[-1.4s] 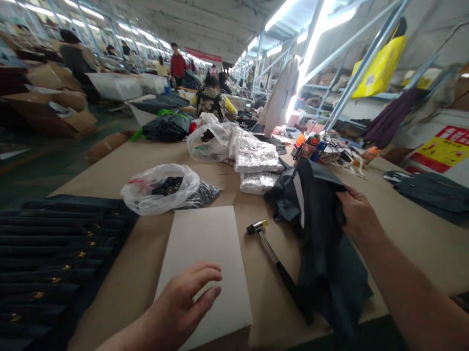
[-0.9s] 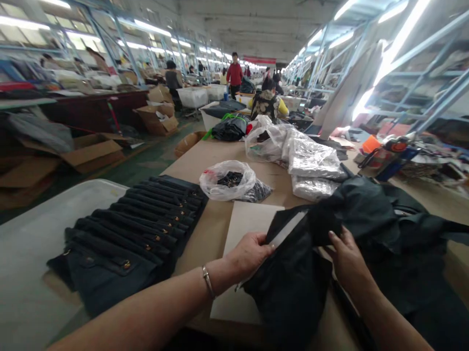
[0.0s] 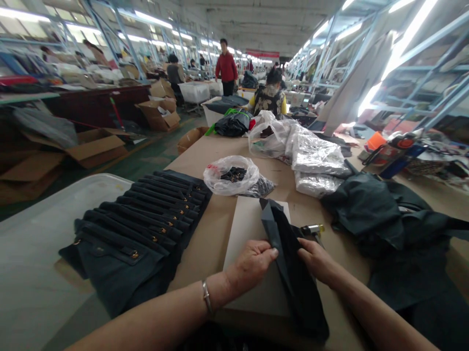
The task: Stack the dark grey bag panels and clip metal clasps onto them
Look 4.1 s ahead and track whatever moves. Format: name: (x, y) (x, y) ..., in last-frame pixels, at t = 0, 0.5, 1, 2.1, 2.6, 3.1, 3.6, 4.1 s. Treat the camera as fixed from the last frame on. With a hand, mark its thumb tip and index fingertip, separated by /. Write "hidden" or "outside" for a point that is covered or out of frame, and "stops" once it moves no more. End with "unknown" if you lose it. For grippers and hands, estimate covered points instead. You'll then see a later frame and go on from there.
dark grey zippered bag panel: (293, 268) (306, 269) (319, 299) (292, 250) (262, 250) (291, 320) (246, 286) (242, 271)
left hand: (276, 251)/(274, 264) (281, 241)/(293, 234) (283, 255)/(281, 252) (233, 237)/(251, 244) (232, 259)/(236, 255) (200, 293)/(222, 305) (238, 235)/(242, 231) (249, 253)/(258, 237)
right hand: (296, 253)/(289, 252) (303, 233)/(287, 206) (306, 247)/(286, 210) (345, 254)/(331, 231) unknown

